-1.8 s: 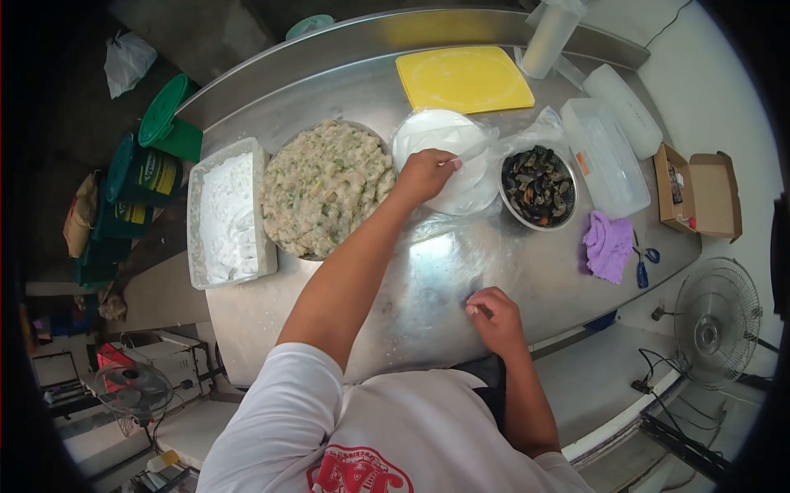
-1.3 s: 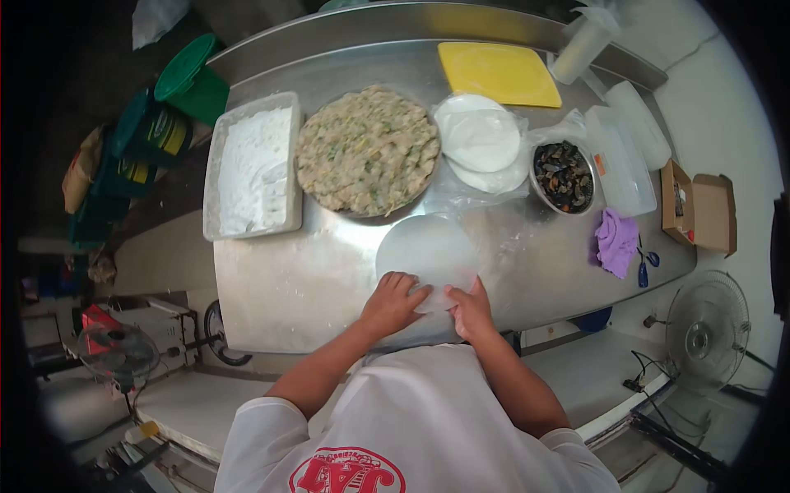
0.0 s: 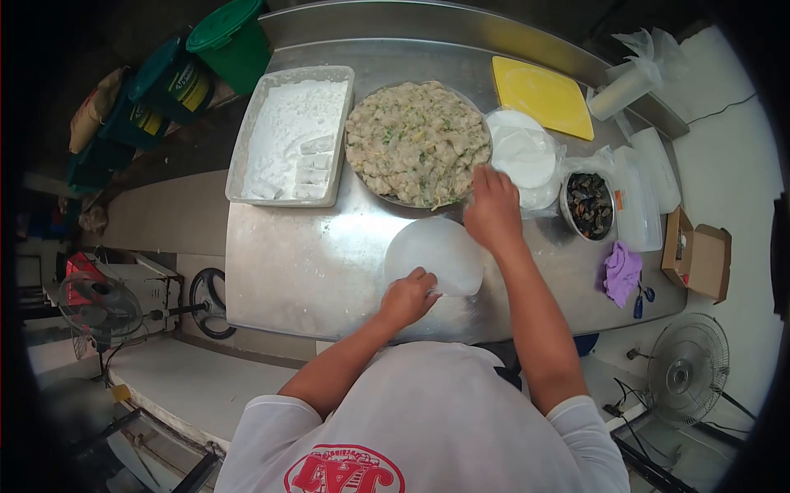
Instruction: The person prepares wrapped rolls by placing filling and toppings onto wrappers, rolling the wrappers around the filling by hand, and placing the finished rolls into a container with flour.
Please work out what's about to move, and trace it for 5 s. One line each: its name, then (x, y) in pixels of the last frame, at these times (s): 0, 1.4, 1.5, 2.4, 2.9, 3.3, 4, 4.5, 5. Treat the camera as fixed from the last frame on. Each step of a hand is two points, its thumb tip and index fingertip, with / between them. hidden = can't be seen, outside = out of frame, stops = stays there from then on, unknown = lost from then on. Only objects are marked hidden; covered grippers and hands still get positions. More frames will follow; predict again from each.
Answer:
right hand: (476, 197)/(476, 172) (445, 293)/(438, 280) (446, 291)/(443, 281) (449, 204)/(438, 194) (430, 217)/(418, 199) (432, 216)/(424, 206) (439, 290)/(434, 283) (451, 234)/(440, 214) (445, 290)/(440, 276)

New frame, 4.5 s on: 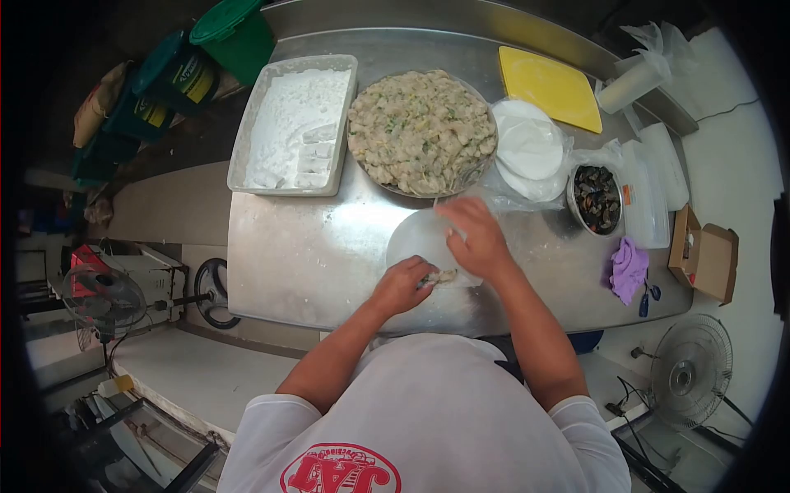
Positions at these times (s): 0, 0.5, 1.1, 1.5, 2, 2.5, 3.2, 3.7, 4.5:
dark mussel piece: hidden hidden hidden hidden (580, 207) (441, 270) (440, 271) (442, 271) hidden
left hand: (432, 287)/(434, 269) (433, 286)/(434, 271) (437, 285)/(440, 267) (436, 290)/(442, 262) (433, 291)/(436, 269) (433, 288)/(435, 264) (426, 282)/(433, 264) (408, 275)/(400, 269) (442, 270)/(442, 249)
right hand: (454, 224)/(443, 203) (448, 282)/(443, 267) (498, 229)/(497, 217) (585, 202)/(590, 196) (578, 209)/(578, 200) (446, 279)/(446, 267) (449, 282)/(447, 263) (464, 247)/(466, 233) (451, 280)/(454, 278)

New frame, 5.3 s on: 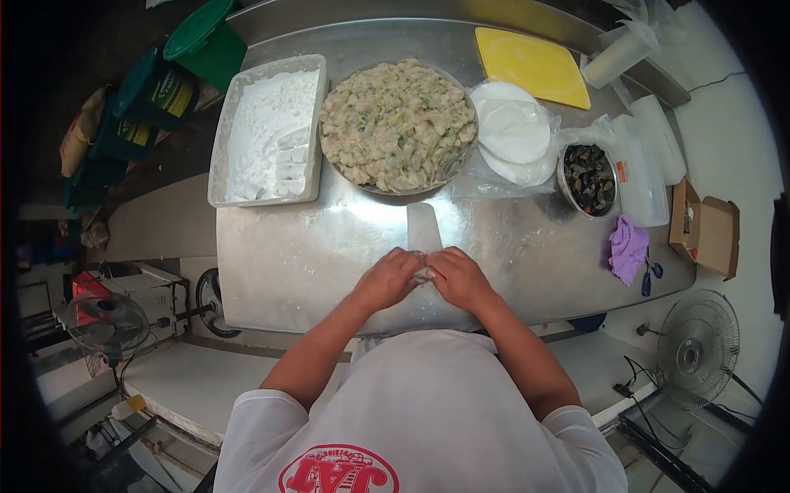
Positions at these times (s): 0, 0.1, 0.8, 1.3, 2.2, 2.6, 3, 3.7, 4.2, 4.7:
round white wrapper (roll): (423, 240) (424, 239) (424, 238) (420, 237) (408, 246) (373, 231) (374, 234) (293, 118) stops
left hand: (419, 283)/(424, 261) (417, 276)/(421, 254) (422, 257)/(422, 245) (418, 257)/(418, 248) (413, 247)/(408, 233) (364, 227)/(366, 206) (369, 232)/(370, 212) (287, 120)/(297, 88) (499, 147)/(515, 132) (522, 118)/(517, 117)
right hand: (432, 275)/(428, 262) (433, 276)/(431, 263) (432, 252)/(430, 245) (431, 257)/(426, 246) (405, 271)/(409, 248) (372, 163)/(377, 134) (364, 237)/(352, 213) (450, 288)/(448, 271) (500, 273)/(500, 263) (524, 283)/(525, 275)

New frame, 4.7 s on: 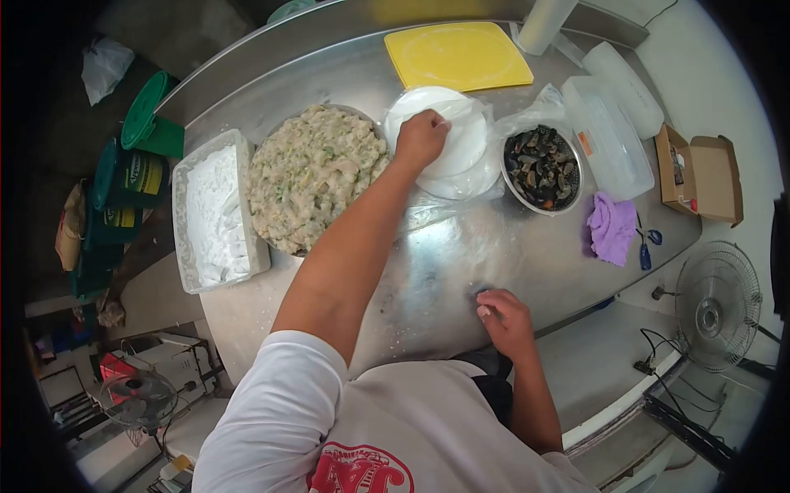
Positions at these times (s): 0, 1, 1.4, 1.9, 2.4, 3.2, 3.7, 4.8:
round white wrapper (roll): (449, 138) (380, 282) stops
portion of minced filling: hidden hidden hidden hidden (351, 234) (357, 247) (377, 315) (383, 312)
left hand: (445, 125)/(441, 124) (371, 316)/(370, 302) (387, 323)/(390, 314) (397, 322)/(386, 312) (397, 323)/(385, 314) (391, 323)/(379, 304) (381, 329)/(373, 300) (373, 323)/(367, 308)
right hand: (482, 308)/(481, 300) (406, 314)/(402, 289) (404, 305)/(401, 289) (352, 230)/(334, 200) (347, 245)/(339, 210) (357, 265)/(353, 244) (392, 321)/(377, 305) (403, 314)/(395, 306)

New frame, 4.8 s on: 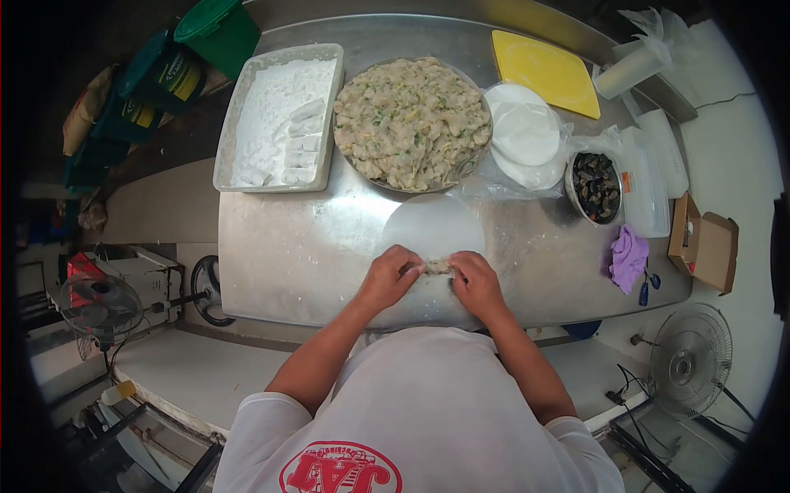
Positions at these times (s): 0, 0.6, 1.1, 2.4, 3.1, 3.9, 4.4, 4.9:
round white wrapper (roll): (433, 235) (433, 235) (433, 235) (433, 235) (433, 235) (440, 235) stops
left hand: (421, 275)/(419, 258) (427, 279)/(429, 262) (433, 272)/(431, 263) (434, 277)/(432, 245) (430, 279)/(434, 256) (405, 265)/(397, 252) (438, 273)/(439, 259) (437, 278)/(436, 254)
right hand: (454, 273)/(451, 262) (444, 270)/(445, 265) (565, 213)/(563, 207) (441, 260)/(442, 255) (445, 275)/(438, 258) (446, 275)/(445, 261) (468, 253)/(467, 242) (450, 274)/(447, 262)

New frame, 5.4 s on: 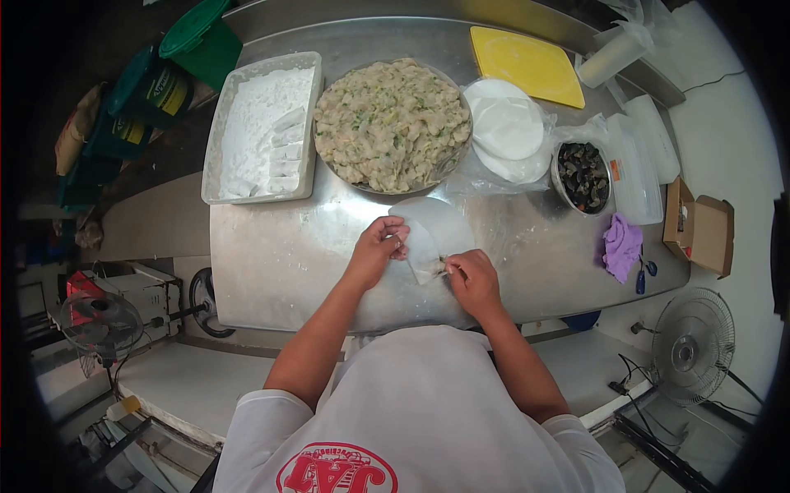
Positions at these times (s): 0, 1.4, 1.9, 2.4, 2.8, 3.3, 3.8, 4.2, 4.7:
round white wrapper (roll): (432, 238) (419, 240) (415, 244) (417, 243) (419, 239) (411, 245) (361, 234) (351, 228) (292, 203)
left hand: (403, 234)/(402, 222) (416, 283)/(420, 262) (412, 274)/(413, 262) (412, 269)/(414, 255) (414, 250)/(413, 244) (406, 261)/(401, 235) (363, 238)/(363, 218) (347, 232)/(343, 207) (296, 200)/(289, 185)
right hand: (449, 272)/(450, 259) (428, 279)/(426, 263) (424, 273)/(420, 258) (425, 268)/(419, 253) (425, 256)/(421, 243) (424, 261)/(418, 245) (378, 260)/(377, 228) (369, 178)/(380, 152) (389, 296)/(378, 280)

